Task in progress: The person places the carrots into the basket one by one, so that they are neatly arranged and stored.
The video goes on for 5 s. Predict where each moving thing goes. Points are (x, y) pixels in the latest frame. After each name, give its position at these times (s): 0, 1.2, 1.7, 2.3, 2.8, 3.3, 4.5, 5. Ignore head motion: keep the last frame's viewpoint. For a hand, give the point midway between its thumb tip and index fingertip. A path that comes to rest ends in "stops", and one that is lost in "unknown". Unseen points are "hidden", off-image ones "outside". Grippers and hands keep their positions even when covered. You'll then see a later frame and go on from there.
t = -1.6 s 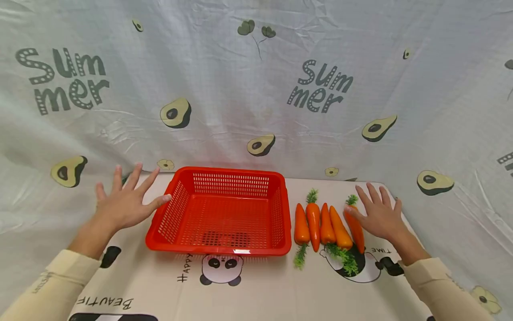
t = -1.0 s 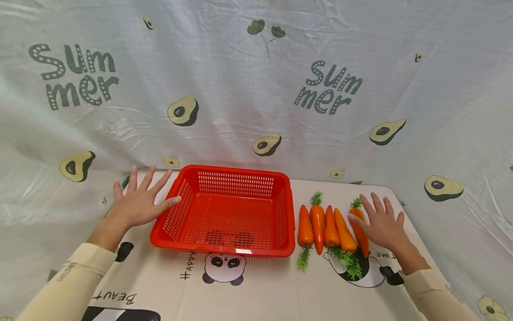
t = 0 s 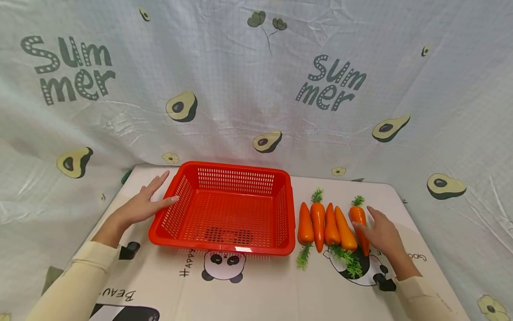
orange carrot with green leaves: (360, 229) (360, 228) (361, 226) (362, 220) (359, 215) (355, 212) (342, 202) (334, 197)
right hand: (358, 216) (357, 224) (359, 223) (359, 216) (355, 211) (351, 206) (335, 197) (327, 192)

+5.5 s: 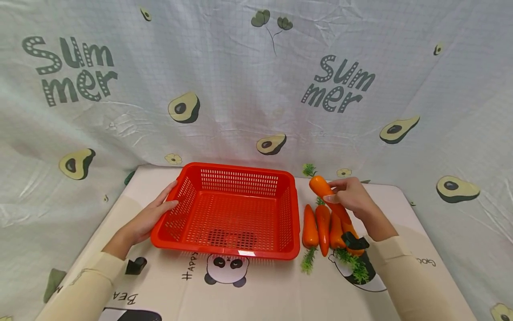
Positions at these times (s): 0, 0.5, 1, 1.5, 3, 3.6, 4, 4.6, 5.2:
orange carrot with green leaves: (329, 198) (319, 194) (309, 189) (298, 187) (263, 181) (254, 181) (252, 181) (246, 185) (245, 187)
right hand: (320, 192) (310, 187) (299, 184) (289, 183) (254, 180) (245, 181) (243, 182) (240, 184) (238, 186)

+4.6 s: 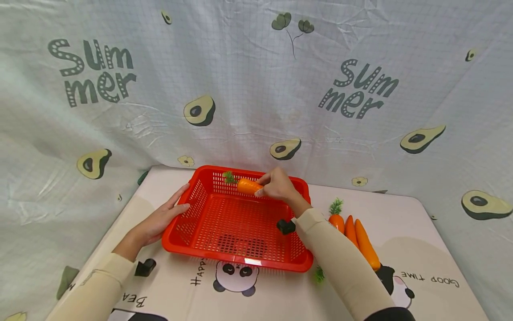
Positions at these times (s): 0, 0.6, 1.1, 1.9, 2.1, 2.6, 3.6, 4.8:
orange carrot with green leaves: (259, 190) (257, 192) (255, 196) (253, 199) (253, 200) stops
right hand: (252, 188) (250, 191) (248, 194) (246, 199) (246, 199) (246, 200) (249, 193) (308, 192)

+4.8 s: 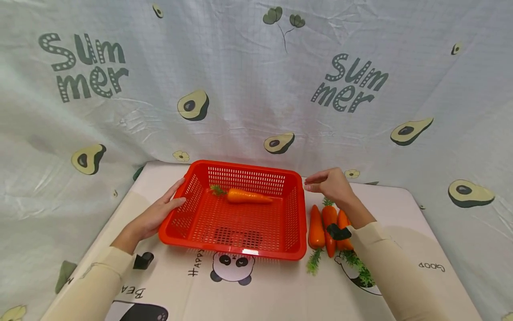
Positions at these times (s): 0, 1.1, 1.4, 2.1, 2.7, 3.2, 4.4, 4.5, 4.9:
orange carrot with green leaves: (357, 235) (357, 235) (357, 235) (360, 231) (350, 218) (339, 208) (308, 189) (304, 188) (294, 187)
right hand: (302, 185) (354, 232) (354, 236) (358, 233) (349, 221) (338, 211) (306, 192) (304, 191) (293, 189)

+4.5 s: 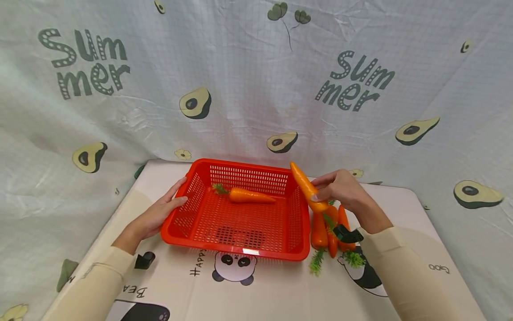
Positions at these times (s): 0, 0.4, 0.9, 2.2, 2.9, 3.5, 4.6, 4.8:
orange carrot with green leaves: (308, 188) (297, 187) (281, 187) (257, 192) (254, 197) (253, 199) stops
right hand: (308, 191) (296, 189) (280, 189) (259, 193) (257, 197) stops

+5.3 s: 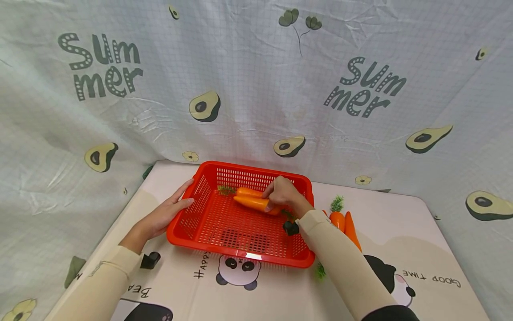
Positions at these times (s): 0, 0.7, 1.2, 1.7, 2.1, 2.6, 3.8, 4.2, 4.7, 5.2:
orange carrot with green leaves: (351, 229) (351, 229) (351, 229) (351, 229) (351, 229) (351, 229) (351, 229) (354, 240) (356, 236) (356, 228)
right hand: (260, 204) (260, 203) (260, 201) (279, 187) (299, 187) (322, 198) (350, 235) (347, 238) (349, 238) (350, 229)

